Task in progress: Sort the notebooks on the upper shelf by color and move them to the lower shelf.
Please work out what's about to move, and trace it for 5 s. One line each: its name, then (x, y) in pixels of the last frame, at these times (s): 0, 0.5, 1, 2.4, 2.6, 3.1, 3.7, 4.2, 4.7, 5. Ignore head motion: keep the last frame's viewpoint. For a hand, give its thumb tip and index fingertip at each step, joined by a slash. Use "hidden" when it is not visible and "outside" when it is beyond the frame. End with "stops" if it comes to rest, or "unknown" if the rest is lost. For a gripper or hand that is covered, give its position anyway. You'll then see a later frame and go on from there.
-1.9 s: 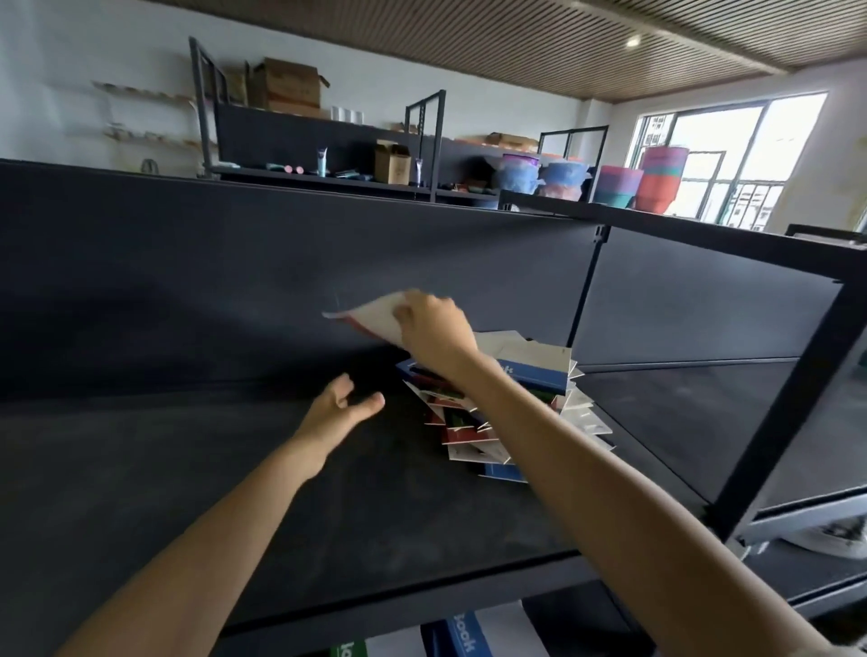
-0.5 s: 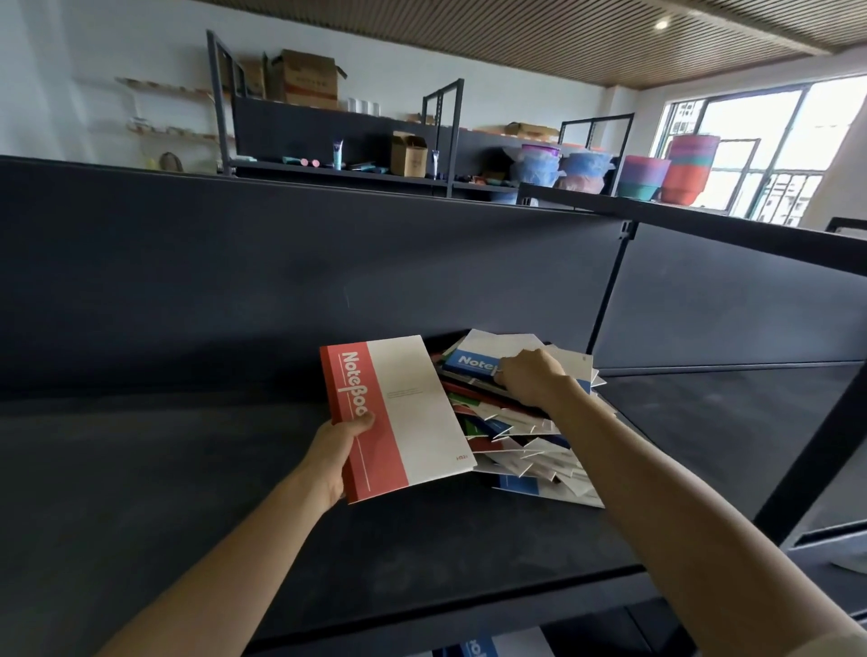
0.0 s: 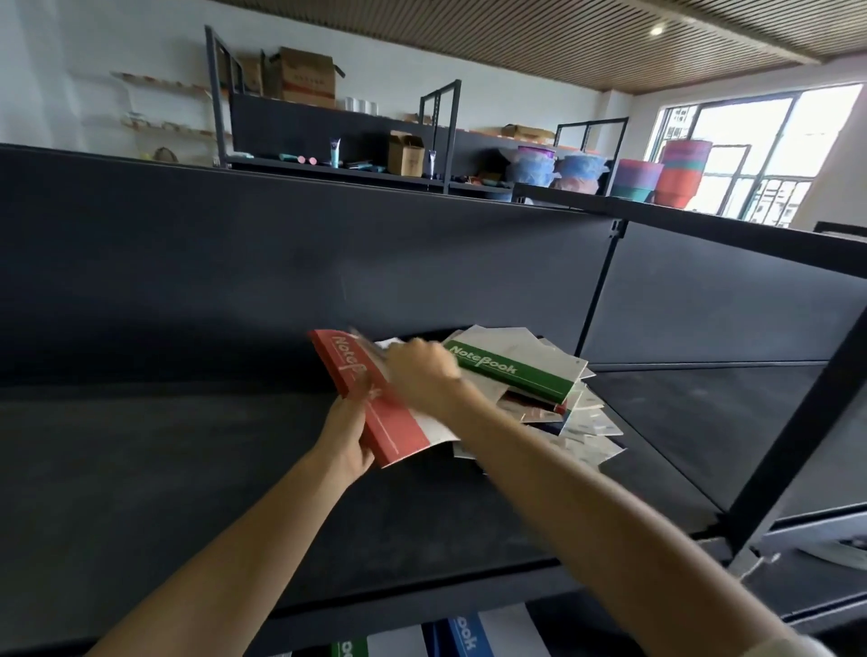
red notebook: (379, 406) (347, 436) (371, 441) hidden hidden hidden hidden hidden hidden hidden
blue notebook: (386, 352) (391, 401) (406, 399) (406, 498) (412, 500) hidden hidden hidden hidden hidden
green notebook: (515, 363) (495, 350) (513, 347) (389, 433) (396, 435) (322, 416) (327, 428) (224, 513) outside outside
gray notebook: hidden hidden (451, 361) (505, 358) (509, 354) (412, 443) (415, 440) (359, 526) outside outside
red notebook: hidden hidden hidden hidden (453, 368) (453, 368) (520, 361) (297, 440) (77, 606) outside
left hand: (378, 372)/(388, 375) (371, 397)/(374, 393) (391, 401)/(386, 391) (369, 420)/(375, 421) (373, 423)/(380, 423) (359, 417)/(363, 417) (362, 436)/(355, 427) (275, 473)/(269, 458) outside outside
right hand: (400, 361)/(392, 349) (482, 372)/(497, 373) (477, 350)/(472, 342) (483, 378)/(480, 361) (484, 375)/(481, 343) (387, 403)/(387, 412) (486, 382)/(486, 360) (262, 465)/(278, 464) (141, 618)/(182, 613) outside

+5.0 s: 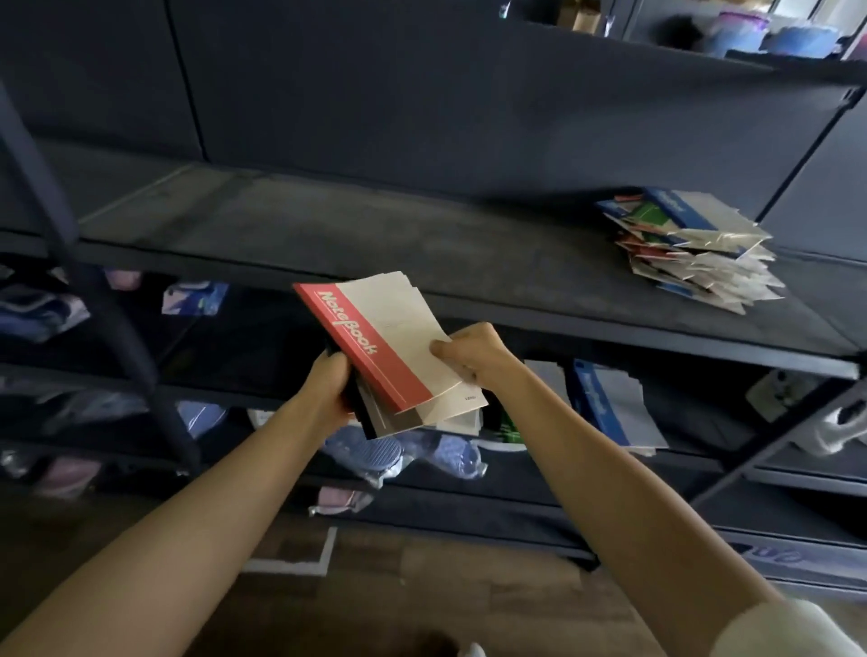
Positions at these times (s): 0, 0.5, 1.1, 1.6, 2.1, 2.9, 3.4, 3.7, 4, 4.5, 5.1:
blue notebook: hidden hidden hidden hidden hidden hidden (411, 461) (389, 457) (366, 452) (414, 447) (485, 394)
green notebook: (339, 323) (289, 410) (289, 413) (252, 362) (279, 349) (346, 404) (380, 415) (378, 414) (371, 410) (426, 406) (515, 411)
gray notebook: (427, 413) (379, 530) (322, 534) (259, 413) (277, 396) (402, 413) (454, 408) (466, 396) (451, 383) stops
red notebook: (381, 339) (361, 453) (361, 456) (368, 382) (363, 373) stops
left hand: (363, 345)/(376, 339) (314, 453)/(337, 461) (310, 477)/(313, 476) (235, 405)/(236, 409) (256, 401)/(254, 387) (353, 402)/(361, 409) (405, 417)/(399, 411) (382, 414)/(373, 407) (367, 420)/(361, 404) (420, 419)/(415, 399) (511, 411)/(508, 407)
right hand: (425, 348)/(438, 353) (405, 462)/(422, 470) (403, 487)/(404, 468) (391, 409)/(405, 404) (361, 399)/(361, 412) (441, 438)/(442, 434) (491, 452)/(488, 447) (501, 428)/(501, 425) (472, 422)/(477, 417) (465, 411)/(469, 425) (570, 438)/(586, 433)

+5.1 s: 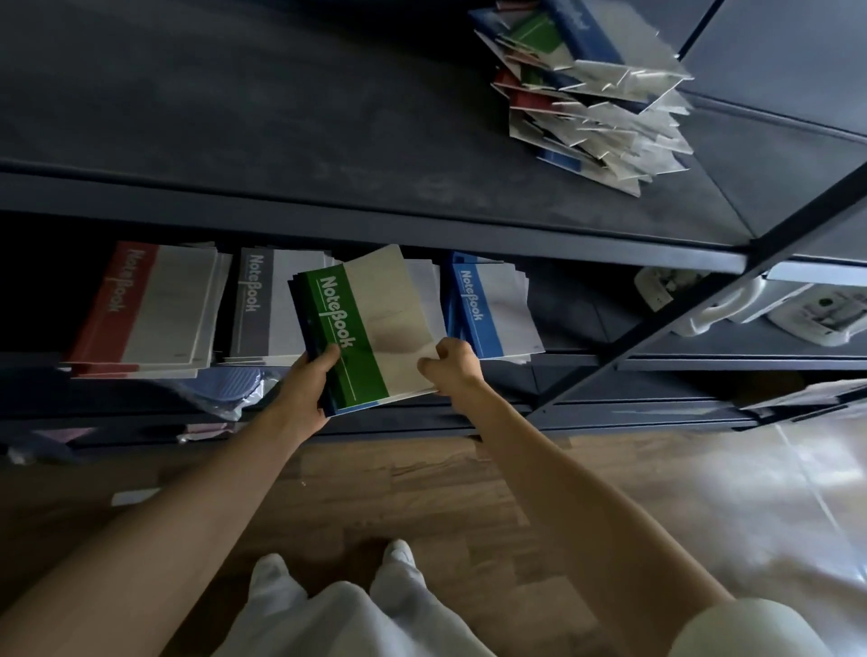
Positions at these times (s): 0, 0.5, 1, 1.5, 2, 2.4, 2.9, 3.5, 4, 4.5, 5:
red notebook: hidden hidden hidden hidden hidden hidden (475, 345) (463, 356) (446, 354) (195, 454) (33, 461)
blue notebook: (306, 325) (359, 363) (337, 364) (321, 367) (390, 336) (461, 350) (504, 345) (502, 309) stops
green notebook: (371, 329) (418, 337) (424, 313) (407, 306) (399, 304) stops
left hand: (342, 346)/(343, 337) (393, 376)/(384, 359) (343, 382)/(327, 368) (331, 397)/(305, 374) (399, 368)/(382, 337) (460, 377)/(445, 356) (470, 366)/(454, 344) (434, 375)/(428, 359) (423, 385)/(414, 365) (198, 489)/(171, 453) (71, 499)/(32, 462)
right hand: (424, 366)/(438, 363) (466, 363)/(465, 359) (470, 341)/(469, 323) (437, 348)/(427, 327) (448, 358)/(450, 357) (517, 390)/(512, 375) (554, 368)/(556, 372) (542, 348)/(535, 346) (515, 344)/(516, 328) (308, 409)/(325, 379) (236, 426)/(257, 390)

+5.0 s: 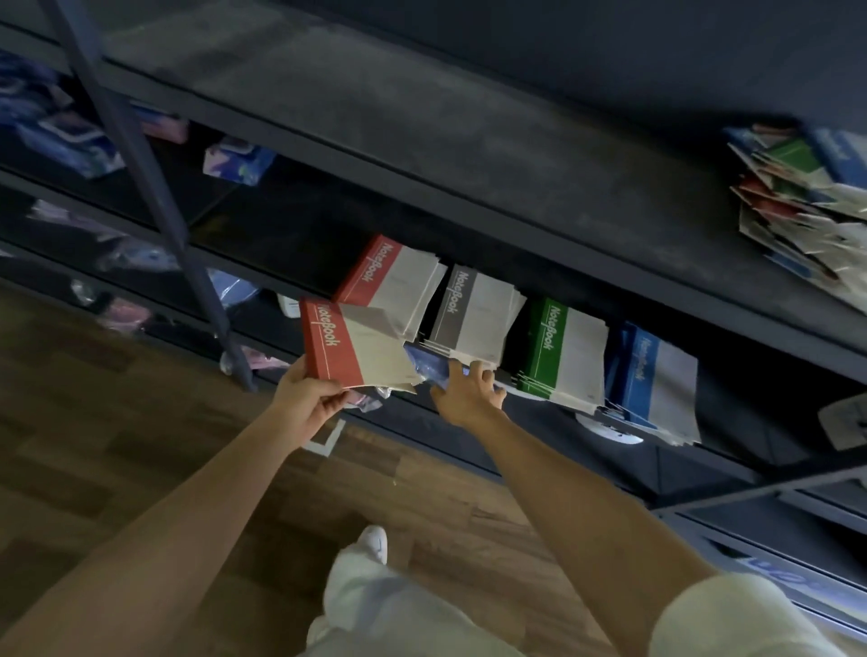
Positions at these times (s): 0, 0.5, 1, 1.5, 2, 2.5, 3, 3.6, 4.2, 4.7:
red notebook: (358, 347) (364, 297) (340, 276) (350, 260) (385, 283) (386, 280) (386, 275) (404, 285) (404, 285) hidden
left hand: (347, 385)/(339, 350) (356, 333)/(352, 312) (338, 322)/(343, 297) (335, 301)/(335, 280) (366, 324)/(355, 285) (390, 360)/(404, 324) (384, 346)/(393, 307) (470, 394)/(467, 333) (722, 279)/(714, 198) (801, 152)/(805, 92)
right hand: (437, 386)/(453, 367) (436, 345)/(459, 332) (405, 340)/(429, 331) (400, 350)/(427, 339) (397, 342)/(428, 324) (399, 345)/(427, 326) (408, 349)/(438, 328) (506, 404)/(541, 360) (837, 301)/outside outside

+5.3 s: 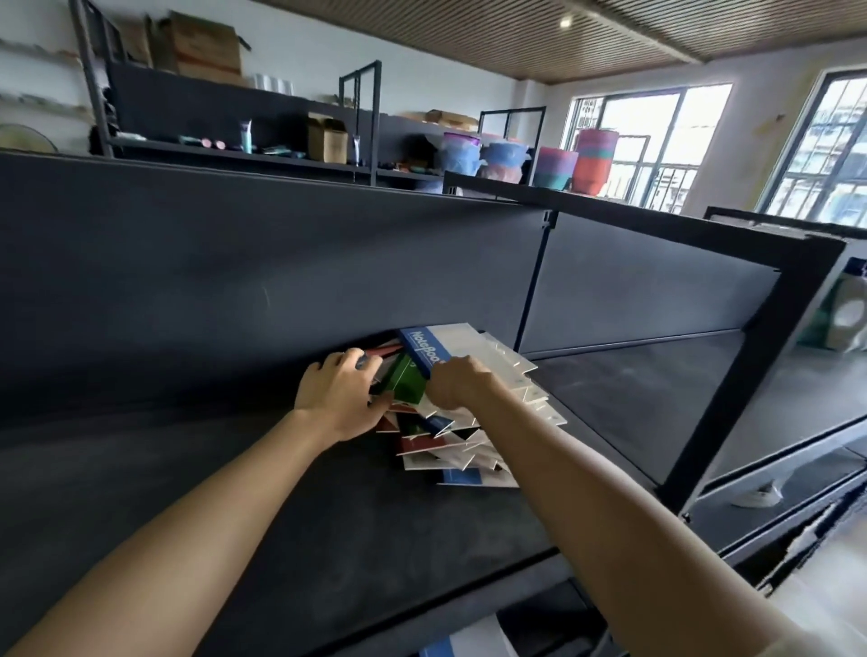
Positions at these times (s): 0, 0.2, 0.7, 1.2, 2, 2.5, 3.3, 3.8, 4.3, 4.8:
blue notebook: (458, 352) (462, 356) (362, 332) (290, 383) (339, 395) (309, 485) (305, 437) (293, 481) (271, 479) (293, 474)
green notebook: hidden hidden (463, 351) (452, 358) (417, 366) (325, 419) (302, 426) (288, 475) (261, 476) (289, 471)
gray notebook: hidden hidden hidden hidden (483, 364) (455, 363) (331, 395) (318, 416) (295, 417) (304, 455)
red notebook: hidden hidden hidden hidden hidden (392, 354) (392, 354) (448, 364) (451, 363) (327, 406)
left hand: (393, 385)/(379, 349) (393, 369)/(385, 342) (387, 333)/(417, 349) (274, 383)/(267, 376) (306, 389)/(315, 389) (300, 421)/(308, 413) (269, 367)/(309, 380) (293, 417)/(296, 416) (264, 416)/(271, 414) (284, 395)/(303, 412)
right hand: (436, 384)/(439, 382) (434, 390)/(426, 372) (387, 356)/(384, 351) (367, 400)/(377, 377) (397, 376)/(378, 349) (391, 393)/(410, 376) (367, 399)/(352, 400) (393, 383)/(401, 375) (415, 372)/(408, 369) (399, 409)/(369, 418)

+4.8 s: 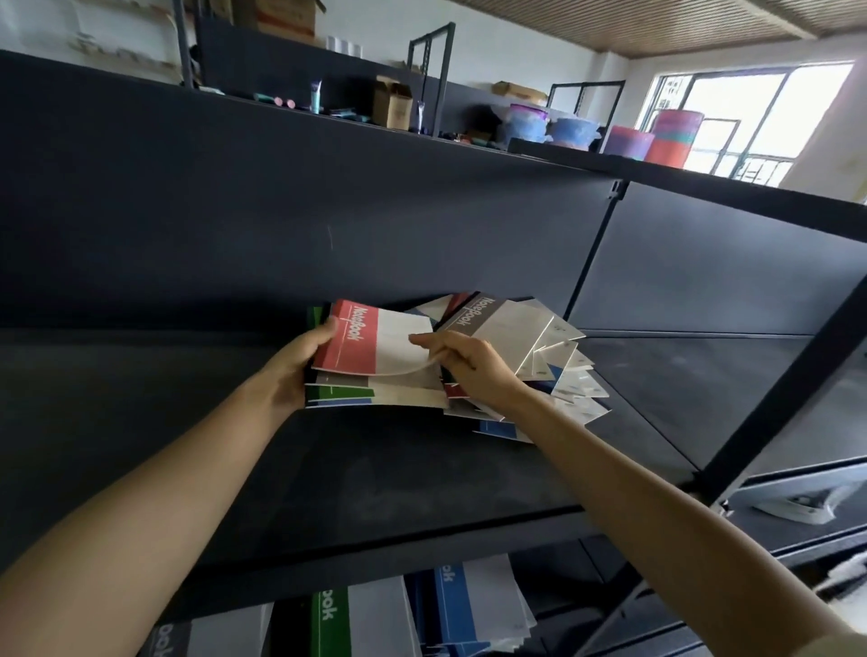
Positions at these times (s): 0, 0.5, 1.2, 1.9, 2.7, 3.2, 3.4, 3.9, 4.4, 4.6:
blue notebook: (341, 402) (340, 421) (368, 409) (353, 449) (363, 514) outside outside outside hidden hidden
green notebook: (341, 393) (342, 410) (368, 398) (352, 439) (359, 502) outside outside outside outside outside
gray notebook: (355, 381) (345, 398) (366, 387) hidden hidden hidden hidden hidden hidden hidden
red notebook: (379, 341) (372, 346) (392, 352) (327, 317) hidden hidden hidden outside outside outside
gray notebook: (496, 326) (489, 328) (446, 323) (384, 378) (372, 503) outside outside outside outside outside
red notebook: (458, 302) (458, 302) (458, 302) (482, 333) (359, 417) outside outside outside outside outside
left hand: (342, 325)/(357, 344) (348, 352)/(343, 353) (370, 330)/(372, 338) (350, 379)/(350, 374) (343, 420)/(331, 419) outside outside outside outside outside
right hand: (446, 353)/(417, 357) (467, 359)/(470, 344) (480, 340)/(452, 327) (474, 369)/(485, 347) (421, 453)/(409, 450) outside outside outside outside outside

